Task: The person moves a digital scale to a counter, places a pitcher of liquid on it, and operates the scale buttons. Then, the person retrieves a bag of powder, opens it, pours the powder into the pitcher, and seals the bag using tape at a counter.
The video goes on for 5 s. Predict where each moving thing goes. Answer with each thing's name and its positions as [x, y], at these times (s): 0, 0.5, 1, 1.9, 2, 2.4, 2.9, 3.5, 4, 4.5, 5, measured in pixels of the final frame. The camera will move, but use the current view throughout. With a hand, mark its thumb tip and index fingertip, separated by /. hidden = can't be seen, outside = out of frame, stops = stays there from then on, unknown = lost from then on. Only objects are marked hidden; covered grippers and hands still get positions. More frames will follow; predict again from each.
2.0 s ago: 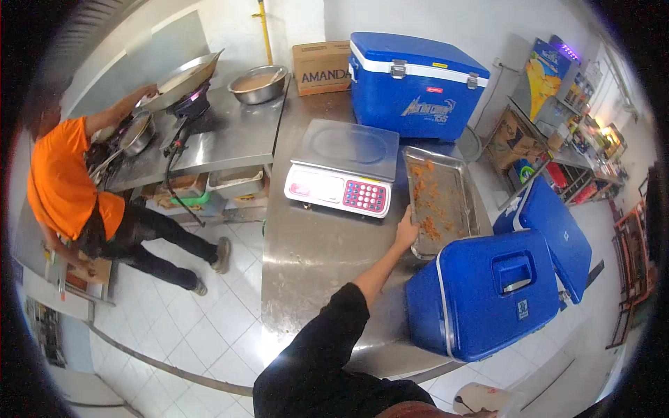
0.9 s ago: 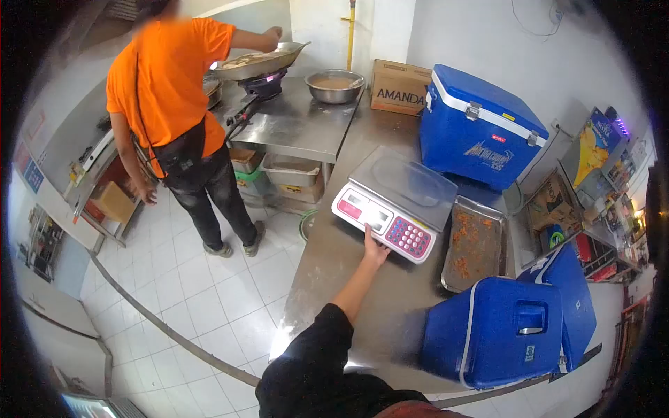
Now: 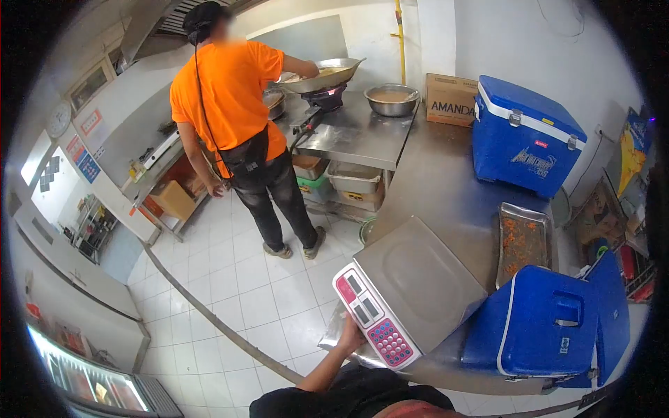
digital scale with pink keypad: hidden [409, 291] [402, 295] [399, 303] [400, 304] [396, 323] [378, 345] outside hidden hidden hidden
clear plastic pitcher: hidden hidden hidden [457, 394] [457, 393] [437, 413] outside outside hidden hidden hidden
long twisted metal bar spoon: hidden hidden hidden hidden hidden hidden [404, 416] outside hidden hidden hidden

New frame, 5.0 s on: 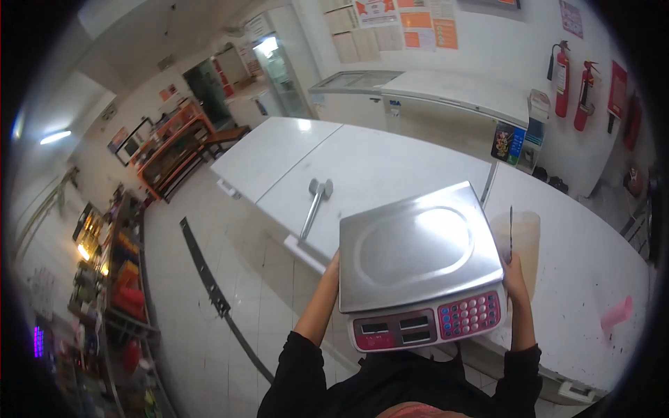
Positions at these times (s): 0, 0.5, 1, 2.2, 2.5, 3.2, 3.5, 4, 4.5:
digital scale with pink keypad: [420, 266] [400, 224] stops
clear plastic pitcher: [517, 251] [501, 272] [522, 198] [406, 164] stops
long twisted metal bar spoon: [511, 240] [517, 223] [522, 205] [484, 196] [514, 268] [474, 257] [441, 233] [475, 243] [383, 190]
left hand: [352, 233]/[369, 237] [372, 173]/[383, 182] [332, 187]/[339, 189] [386, 270]/[390, 257] [411, 283]/[418, 266] [416, 286]/[419, 277] [405, 289]/[416, 273] [407, 286]/[415, 267] [413, 288]/[419, 273]
right hand: [496, 249]/[494, 249] [458, 248]/[460, 248] [510, 190]/[510, 192] [498, 181]/[478, 176] [523, 245]/[519, 246] [484, 250]/[487, 231] [453, 226]/[458, 204] [485, 232]/[494, 216] [371, 204]/[380, 188]

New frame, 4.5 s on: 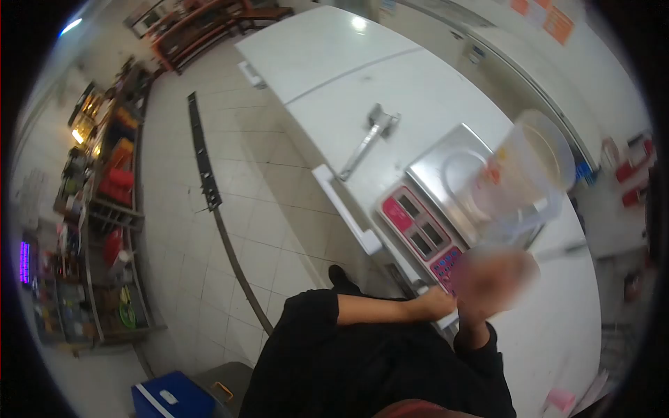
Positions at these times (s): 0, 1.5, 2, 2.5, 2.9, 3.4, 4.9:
left hand: [450, 308]/[464, 296] [183, 217]/[186, 218] [133, 253]/[132, 254] [157, 283]/[159, 285] [143, 295]/[145, 294] stops
right hand: [503, 267]/[521, 246] [192, 121]/[191, 114] [158, 220]/[157, 215] [136, 247]/[137, 247] [123, 297]/[123, 297] [139, 309]/[138, 308] [126, 308]/[127, 309]

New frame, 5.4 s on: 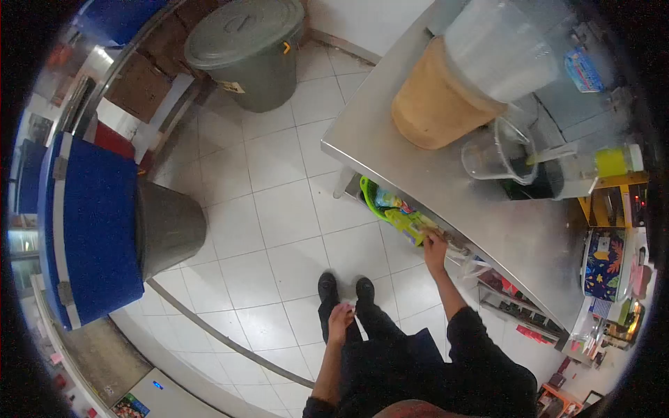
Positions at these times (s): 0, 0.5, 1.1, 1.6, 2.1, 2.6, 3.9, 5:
green Nestea powder bag: [412, 224] [326, 370] hidden hidden hidden hidden hidden hidden
left hand: [345, 306]/[349, 302] [322, 371]/[324, 338] outside unknown
right hand: [425, 235]/[423, 230] [369, 372]/[363, 360] outside unknown

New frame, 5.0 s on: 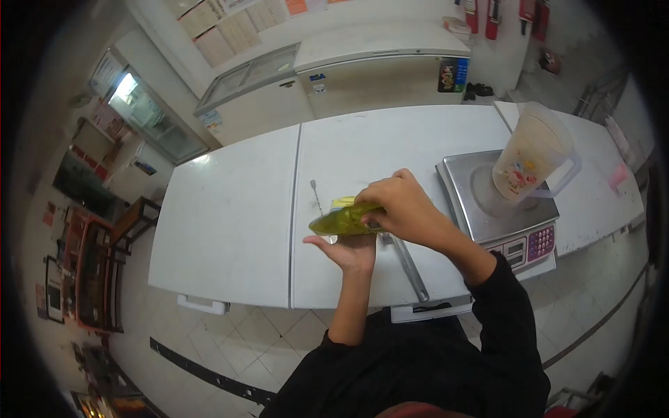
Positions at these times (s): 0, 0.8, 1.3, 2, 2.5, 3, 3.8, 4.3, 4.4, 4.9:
green Nestea powder bag: [348, 218] [430, 192] [500, 121] [567, 79] [566, 93] [564, 106] [564, 94] [560, 89] [561, 89] [561, 99]
strip of clear tape: hidden [389, 127] [527, 124] [592, 135] [593, 133] [594, 131] [586, 136] [584, 130] [584, 129] [588, 139]
left hand: [307, 237]/[337, 206] [386, 212]/[411, 206] [424, 130]/[418, 117] [586, 46]/[575, 29] unknown
right hand: [369, 218]/[365, 205] [454, 126]/[446, 123] [560, 108]/[547, 78] [577, 99]/[564, 82] unknown

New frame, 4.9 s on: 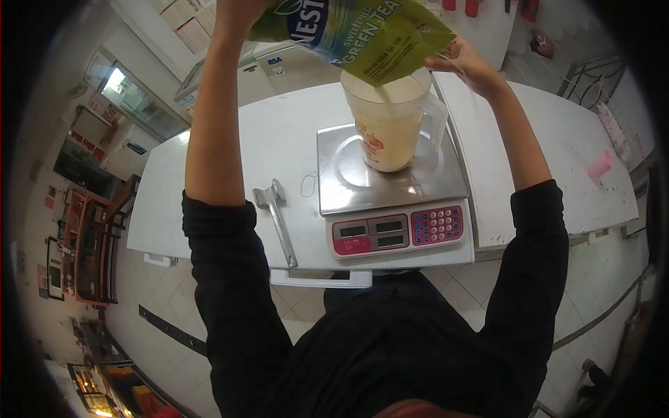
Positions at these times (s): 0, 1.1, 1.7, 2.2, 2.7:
green Nestea powder bag: [353, 33] [342, 37] [336, 43] [332, 48] [290, 60]
strip of clear tape: [467, 79] [445, 70] [451, 71] [456, 71] hidden

